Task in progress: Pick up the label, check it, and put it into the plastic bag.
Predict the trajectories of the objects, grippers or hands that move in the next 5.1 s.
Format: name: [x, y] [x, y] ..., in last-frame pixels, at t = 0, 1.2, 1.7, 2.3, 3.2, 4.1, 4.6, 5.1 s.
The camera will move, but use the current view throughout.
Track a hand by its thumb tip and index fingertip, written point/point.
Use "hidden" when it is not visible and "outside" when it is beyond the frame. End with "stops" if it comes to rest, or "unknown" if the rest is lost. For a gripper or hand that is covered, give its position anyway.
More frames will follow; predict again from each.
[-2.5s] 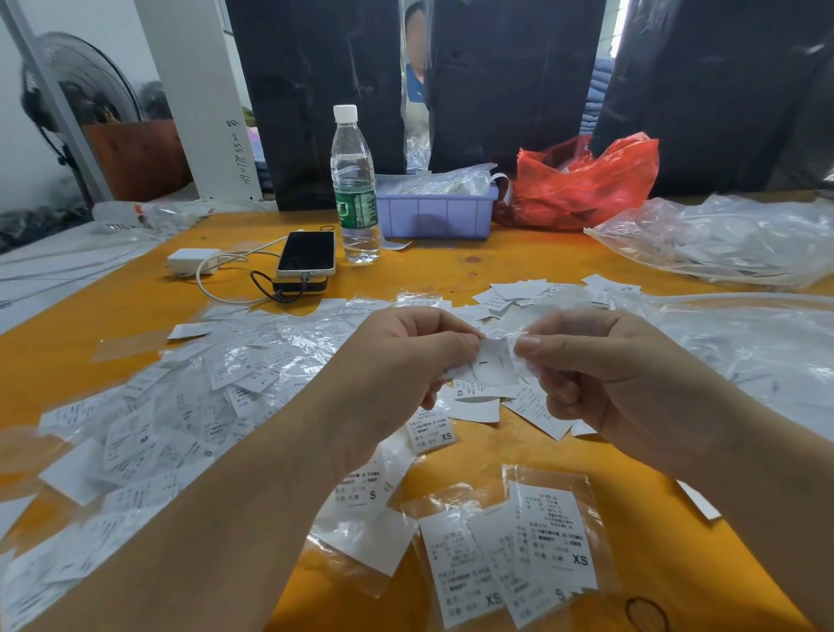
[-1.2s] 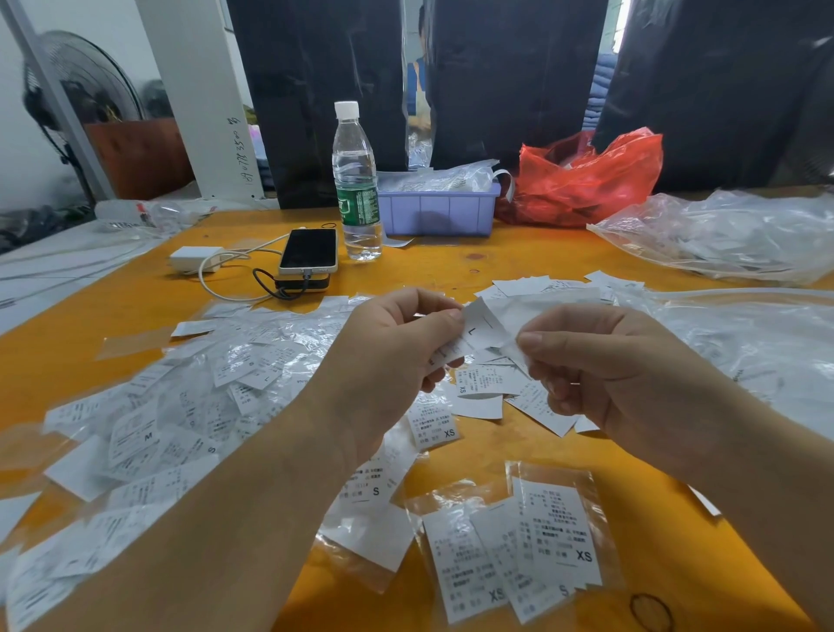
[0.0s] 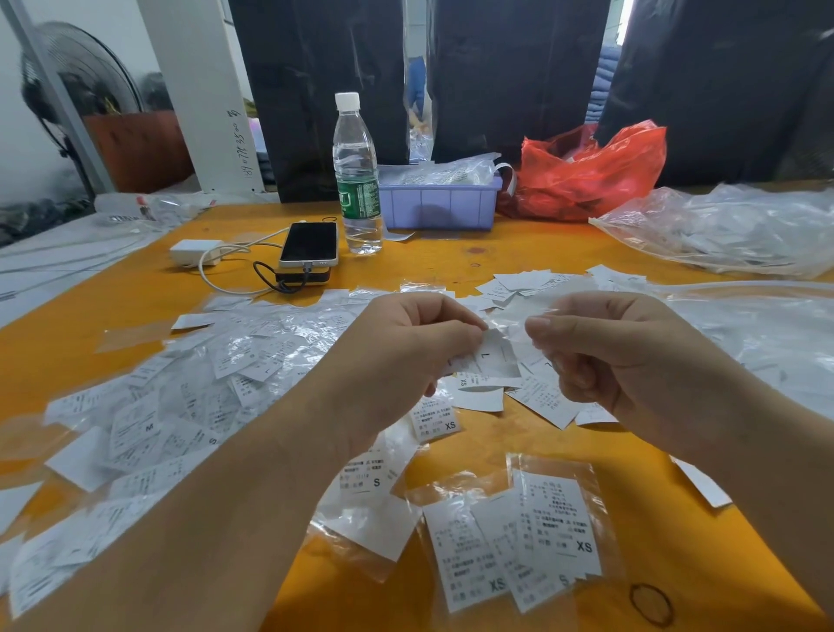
small clear plastic sleeve: [542, 310] [542, 323] [550, 316] [555, 319] [550, 334] [549, 333] [547, 329] [541, 338]
left hand: [476, 335]/[494, 346] [473, 332]/[488, 342] [472, 335]/[488, 354] [480, 361]/[496, 372] [479, 355]/[498, 369] [482, 342]/[493, 351] [496, 365]/[500, 373] [500, 370]/[502, 378]
right hand: [528, 339]/[545, 358] [528, 371]/[521, 373] [526, 355]/[563, 375] [528, 363]/[566, 385] [527, 383]/[553, 391] [525, 373]/[533, 388] [512, 386]/[526, 380] [508, 386]/[519, 388]

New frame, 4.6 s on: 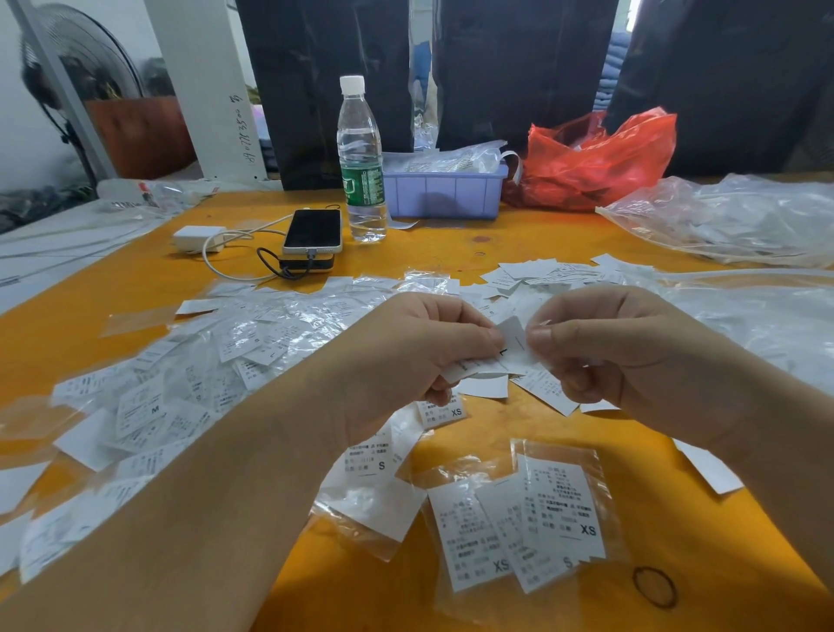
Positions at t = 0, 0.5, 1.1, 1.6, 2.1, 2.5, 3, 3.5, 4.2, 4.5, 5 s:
white paper label, size L: [491, 352] [491, 359] [490, 363] [480, 354] [487, 349] [487, 344] [488, 349] [500, 335] [544, 328] [550, 329] hidden
left hand: [503, 350]/[507, 358] [506, 355]/[508, 363] [510, 336]/[516, 341] [496, 321]/[503, 330] [509, 320]/[512, 332] [498, 319]/[506, 327] [509, 336]/[514, 337] [507, 323]/[504, 312] [499, 318]/[497, 331] [515, 307]/[512, 324] [362, 321]/[352, 287]
right hand: [519, 371]/[533, 364] [515, 370]/[525, 373] [526, 359]/[510, 371] [519, 345]/[510, 351] [523, 342]/[514, 342] [518, 352]/[506, 357] [520, 348]/[514, 360] [511, 351]/[513, 371] [514, 360]/[506, 358] [507, 366]/[510, 360] [520, 339]/[520, 332]

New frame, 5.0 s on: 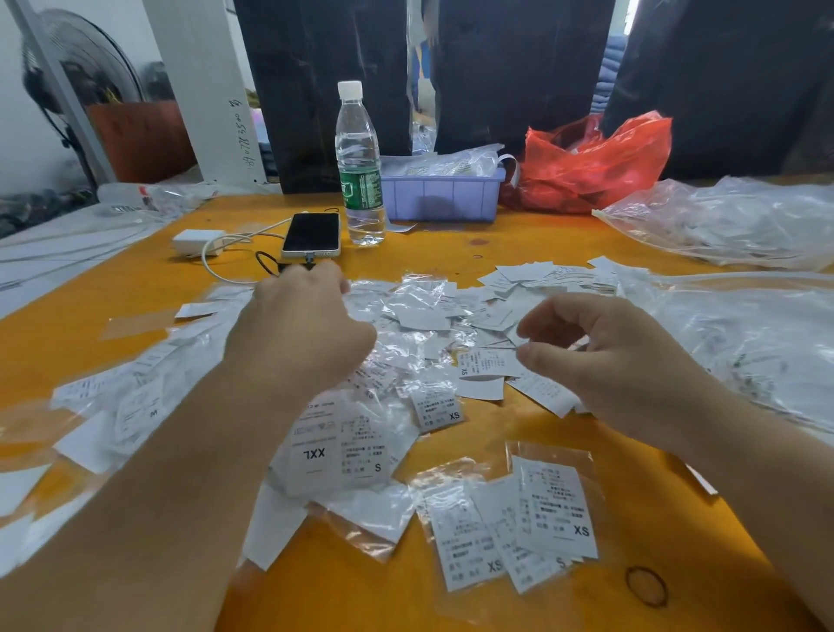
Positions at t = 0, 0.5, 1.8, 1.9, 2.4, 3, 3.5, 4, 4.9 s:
white paper label, size XS: [490, 364] [488, 368] [507, 389] [505, 390] [500, 390] [502, 390] [512, 323] [515, 332] [511, 334]
large clear bag of sleeves: [753, 339] [753, 339] [753, 339] [753, 339] [777, 350] [779, 341] [830, 360] outside outside
left hand: [359, 324]/[349, 291] [490, 371]/[502, 332] [480, 352]/[510, 364] [480, 352]/[508, 361] [474, 353]/[504, 364] [468, 357]/[501, 368] [508, 348]/[525, 301] [515, 360]/[529, 311] [504, 362]/[518, 318]
right hand: [515, 341]/[514, 335] [508, 385]/[486, 372] [527, 362]/[525, 353] [528, 345]/[521, 343] [570, 357]/[590, 325] [613, 333]/[616, 301] [549, 373]/[592, 322] [543, 362]/[608, 310] [587, 350]/[614, 309]

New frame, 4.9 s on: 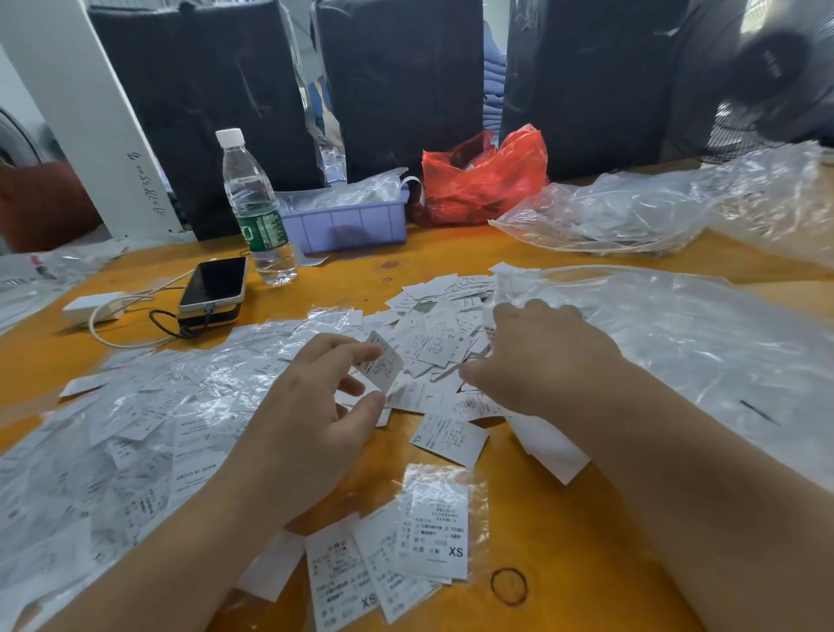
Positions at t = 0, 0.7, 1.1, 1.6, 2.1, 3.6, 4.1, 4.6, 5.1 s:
white paper label, size XS: [378, 362] [396, 365] [406, 369] [364, 349] [353, 366] [317, 340] [321, 372] [330, 371] [336, 380]
small clear plastic sleeve: hidden hidden hidden [414, 357] [382, 361] [375, 351] [376, 376] [386, 394] [390, 394]
large clear bag of sleeves: [678, 354] [707, 366] [712, 355] [569, 326] stops
left hand: [386, 389]/[393, 343] [405, 394]/[415, 352] [414, 399]/[426, 359] [393, 355]/[387, 345] [337, 333]/[350, 348] [332, 343]/[301, 296] [328, 337]/[344, 331] [336, 339]/[336, 305] [348, 350]/[345, 306]
right hand: [468, 361]/[493, 317] [574, 381]/[557, 374] [573, 327]/[549, 288] [413, 371]/[404, 304] [409, 375]/[363, 343] [374, 344]/[372, 352] [375, 357]/[361, 365] [357, 376]/[374, 391] [371, 367]/[379, 392]

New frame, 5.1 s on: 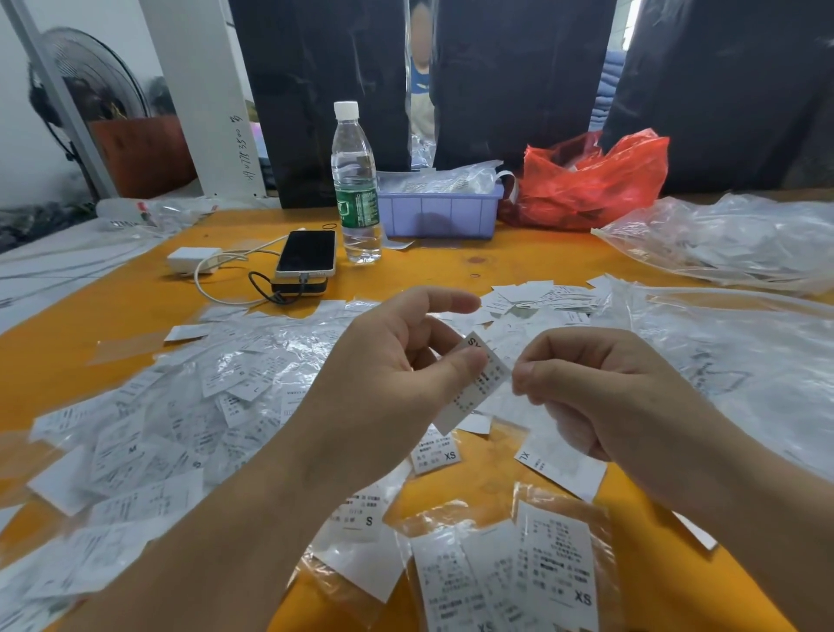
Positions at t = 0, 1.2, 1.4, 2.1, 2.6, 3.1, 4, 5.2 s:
white paper label, size XS: [469, 382] [476, 381] [471, 380] [455, 353] [464, 361] [469, 372] [456, 355] [455, 372]
small clear plastic sleeve: [530, 409] [530, 404] [534, 403] [515, 383] [530, 392] [532, 397] [526, 398] [532, 406]
left hand: [486, 353]/[491, 305] [477, 365]/[499, 384] [473, 364]/[495, 383] [450, 338]/[464, 322] [468, 342]/[489, 336] [479, 360]/[494, 331] [458, 341]/[481, 341] [464, 347]/[488, 357]
right hand: [509, 375]/[520, 405] [498, 370]/[505, 397] [505, 364]/[513, 395] [509, 379]/[509, 347] [513, 393]/[500, 348] [515, 400]/[495, 348] [511, 406]/[498, 353] [511, 405]/[510, 368]

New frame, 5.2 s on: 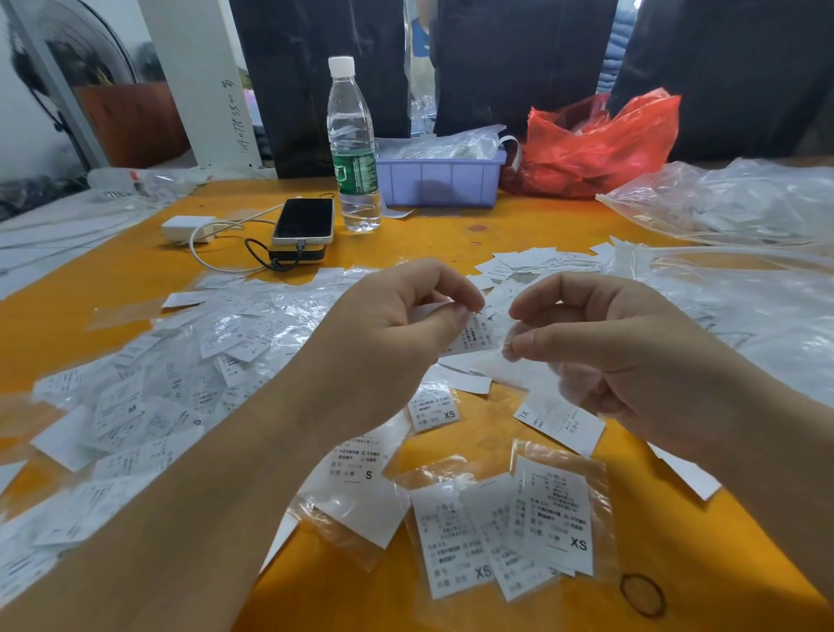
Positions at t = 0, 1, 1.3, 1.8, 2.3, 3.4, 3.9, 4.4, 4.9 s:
white paper label, size XS: [455, 328] [462, 333] [471, 345] [481, 355] [479, 358] [439, 310] [456, 287] [456, 285] [468, 291]
small clear plastic sleeve: [532, 361] [536, 358] [536, 360] [536, 366] [530, 374] [526, 340] [543, 330] [532, 334] [534, 331]
left hand: [464, 303]/[488, 312] [479, 313]/[492, 290] [489, 326]/[501, 292] [490, 336]/[507, 308] [488, 334]/[501, 307] [452, 300]/[446, 294] [460, 288]/[455, 267] [460, 283]/[458, 264] [473, 294]/[469, 276]
right hand: [510, 361]/[511, 324] [527, 355]/[514, 317] [524, 355]/[511, 317] [511, 354]/[509, 321] [501, 373]/[497, 337] [521, 318]/[513, 296] [537, 306]/[520, 280] [532, 315]/[516, 281] [529, 314]/[518, 276]

